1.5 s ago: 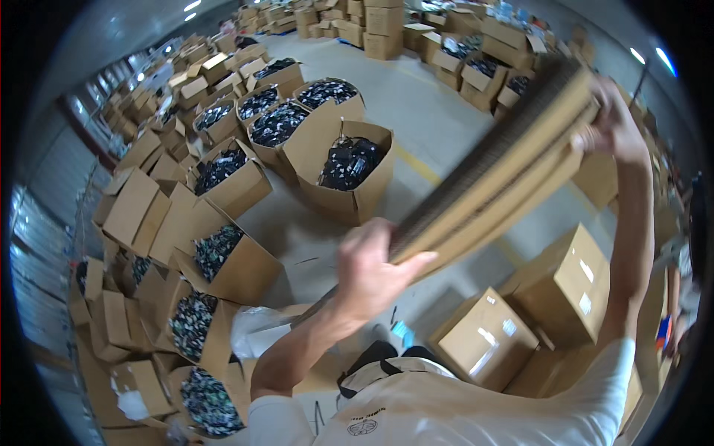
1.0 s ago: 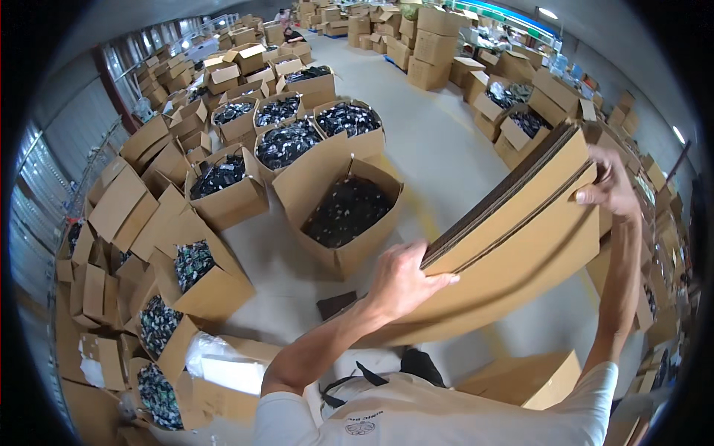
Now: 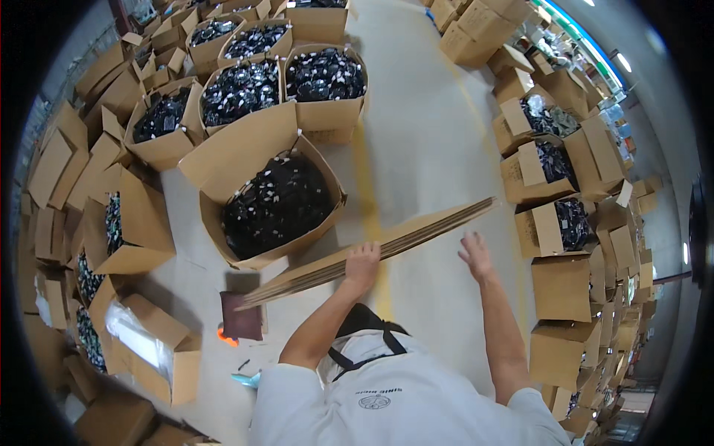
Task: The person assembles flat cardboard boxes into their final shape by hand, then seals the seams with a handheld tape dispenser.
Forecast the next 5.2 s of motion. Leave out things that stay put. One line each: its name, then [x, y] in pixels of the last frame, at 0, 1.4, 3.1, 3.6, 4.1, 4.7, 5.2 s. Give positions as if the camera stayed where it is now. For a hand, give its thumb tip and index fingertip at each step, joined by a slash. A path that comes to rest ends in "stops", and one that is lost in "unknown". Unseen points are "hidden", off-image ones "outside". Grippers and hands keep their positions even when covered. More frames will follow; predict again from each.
stack of flat cardboard boxes: [370, 252] [347, 219] [336, 192] [337, 205] [311, 191] stops
brown cardboard box: hidden hidden [324, 218] [357, 256] [344, 250] [355, 270] [368, 337]
left hand: [375, 266]/[374, 254] [316, 251]/[316, 241] [323, 220]/[326, 225] [363, 272]/[363, 273] [331, 261]/[330, 274] [349, 311]/[337, 321] [368, 401]/[359, 403]
right hand: [469, 235]/[475, 234] [388, 177]/[387, 181] [356, 166]/[340, 148] [364, 167]/[356, 159] [376, 210]/[366, 208] [402, 188]/[396, 184] [366, 241]/[370, 228]

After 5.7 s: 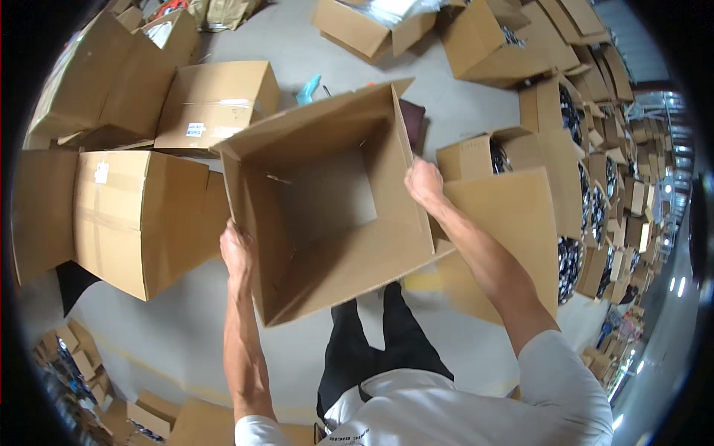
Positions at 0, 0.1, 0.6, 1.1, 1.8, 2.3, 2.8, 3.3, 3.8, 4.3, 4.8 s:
brown cardboard box: [329, 206] [333, 209] [329, 222] [326, 215] [329, 206] [306, 204] [316, 244] [309, 244] [314, 215] [304, 191] [304, 191]
orange and blue tape dispenser: [374, 91] [374, 91] [374, 91] [374, 91] [374, 91] [374, 91] [364, 96] [353, 83] [318, 127] [308, 195] [300, 191]
left hand: [241, 230]/[238, 221] [268, 235]/[253, 224] [298, 246]/[296, 228] [282, 166]/[263, 155] [238, 241]/[248, 247] [243, 270]/[250, 276] [242, 292]/[255, 311] [242, 297]/[247, 303] [244, 263]/[256, 269] [255, 198]/[268, 197] [270, 173]/[276, 177]
right hand: [414, 173]/[417, 174] [408, 182]/[411, 182] [384, 226]/[381, 205] [385, 281]/[384, 264] [373, 145]/[383, 157] [333, 134]/[343, 131] [382, 99]/[383, 96] [361, 84]/[366, 83] [335, 112]/[339, 121] [318, 191]/[331, 198] [314, 194]/[328, 197]

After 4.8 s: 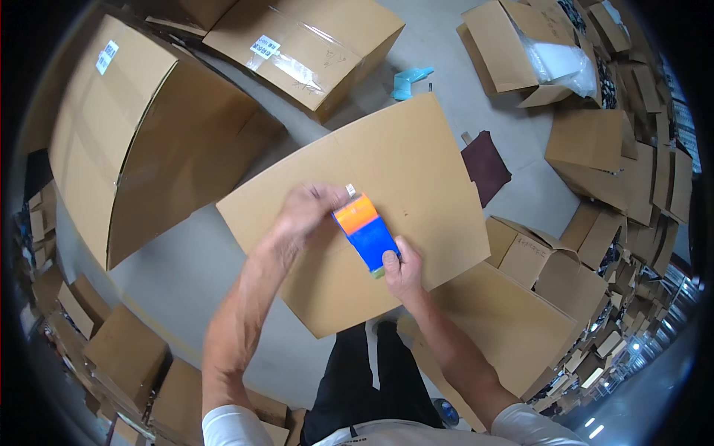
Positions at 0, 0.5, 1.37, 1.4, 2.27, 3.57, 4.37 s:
brown cardboard box: [363, 212] [363, 212] [367, 235] [370, 237] [374, 219] stops
orange and blue tape dispenser: [366, 232] [362, 218] [376, 214] [378, 213] [386, 209] [404, 238] [317, 273]
left hand: [338, 181]/[343, 192] [301, 119]/[291, 126] [289, 275]/[274, 265] [289, 274]/[273, 263] [288, 243]/[289, 242] [322, 274]/[319, 264] [274, 266]/[280, 261]
right hand: [382, 247]/[391, 252] [368, 235]/[382, 248] [378, 221]/[386, 231] [380, 221]/[388, 231] [396, 216]/[404, 225] [414, 209]/[435, 223] [328, 268]/[350, 260]

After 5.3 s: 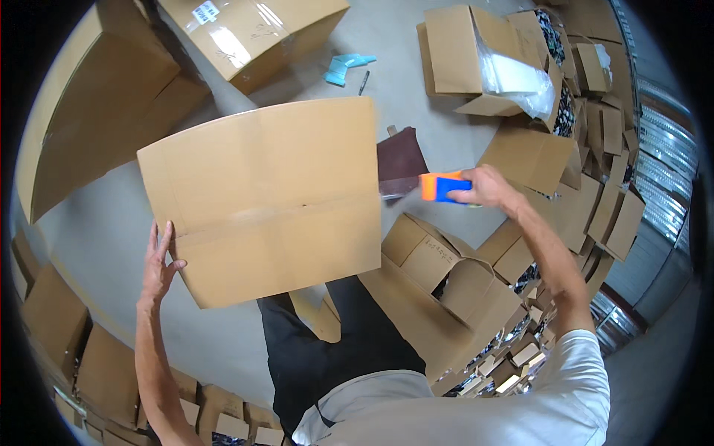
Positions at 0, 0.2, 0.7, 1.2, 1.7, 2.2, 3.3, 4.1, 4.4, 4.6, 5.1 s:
brown cardboard box: [273, 203] [271, 200] [269, 189] [269, 189] [269, 189] [282, 198] [242, 199] [271, 218] [273, 230] [323, 273] [352, 413]
orange and blue tape dispenser: [446, 187] [408, 179] [398, 204] [339, 218] [318, 188] [357, 300] [165, 231] [243, 318] [236, 312] [269, 332] hidden
left hand: [183, 267]/[170, 223] [180, 267]/[168, 222] [260, 218]/[263, 211] [303, 133]/[303, 140] [297, 57]/[277, 67] [328, 80]/[293, 89] [163, 101]/[162, 104] [173, 133]/[164, 143] [182, 173]/[172, 173] [257, 278]/[255, 244] outside
right hand: [446, 199]/[451, 186] [416, 188]/[427, 178] [415, 208]/[416, 224] [351, 233]/[361, 241] [321, 197]/[331, 214] [352, 306]/[358, 305] [170, 247]/[189, 261] [238, 322]/[246, 323] [247, 296]/[248, 301] [283, 321]/[282, 320] [298, 390]/[294, 377]

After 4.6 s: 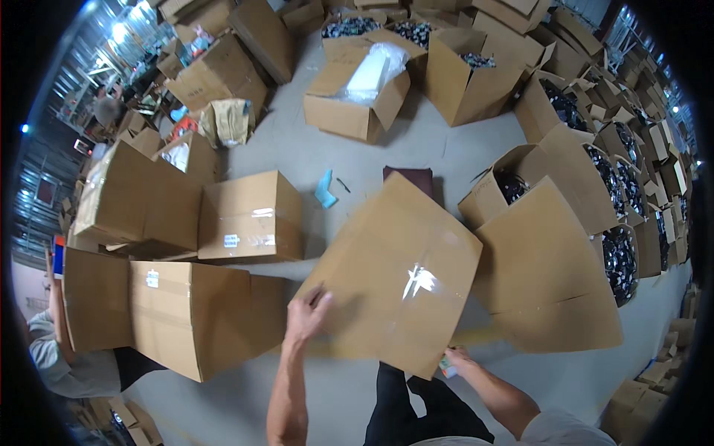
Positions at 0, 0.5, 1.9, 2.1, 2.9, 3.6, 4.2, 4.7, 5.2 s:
brown cardboard box: [396, 273] [408, 293] [269, 61] stops
brown cardboard box: hidden hidden hidden hidden [560, 298] [502, 321] [486, 366] [439, 341] [449, 337]
orange and blue tape dispenser: [447, 366] hidden outside [499, 393] [557, 391] [551, 366] [553, 373] [535, 382] [510, 375]
left hand: [336, 293]/[328, 284] [539, 270]/[515, 232] [336, 276]/[332, 273] [468, 223]/[461, 221] [553, 270]/[549, 276] [493, 332]/[492, 333] [435, 368]/[433, 365] [390, 336]/[384, 306] [390, 334]/[388, 318]
right hand: [448, 347]/[449, 349] [476, 372]/[468, 367] [477, 443]/outside [500, 393]/[493, 403] [566, 397]/[555, 399] [538, 398]/[544, 387] [536, 395]/[540, 391] [509, 400]/[520, 401] [490, 372]/[494, 375]

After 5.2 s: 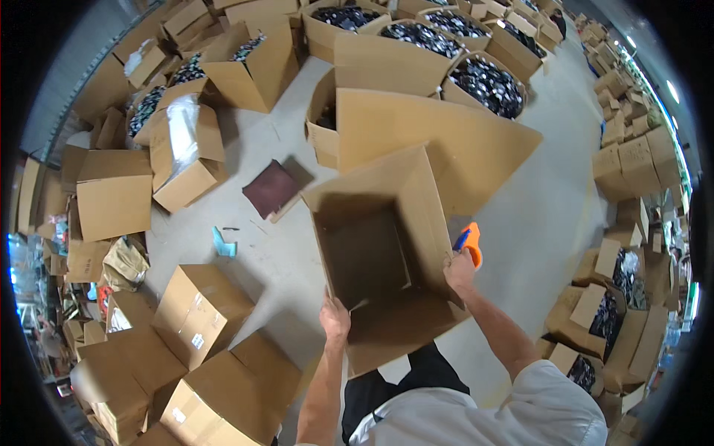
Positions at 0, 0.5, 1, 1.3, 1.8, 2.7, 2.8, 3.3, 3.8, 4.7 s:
brown cardboard box: [385, 262] [423, 288] [413, 270] [399, 260] [400, 278] [410, 275] [405, 279] [419, 258] [410, 254] [406, 253]
orange and blue tape dispenser: [469, 245] [552, 280] [510, 267] [456, 234] [463, 239] [450, 236] [434, 246] [513, 217] [459, 263] [422, 264]
left hand: [336, 298]/[327, 289] [335, 260]/[306, 240] [312, 256]/[300, 260] [339, 262]/[329, 263] [368, 337]/[347, 314] [401, 334]/[399, 306] [392, 323]/[390, 302] [421, 330]/[417, 325] [416, 272]/[415, 256] [403, 265]/[389, 254]
right hand: [449, 257]/[456, 256] [535, 280]/[537, 280] [491, 280]/[493, 269] [436, 252]/[441, 247] [443, 261]/[449, 249] [436, 262]/[440, 256] [440, 264]/[441, 260] [518, 242]/[524, 226] [456, 273]/[455, 269] [441, 262]/[439, 274]

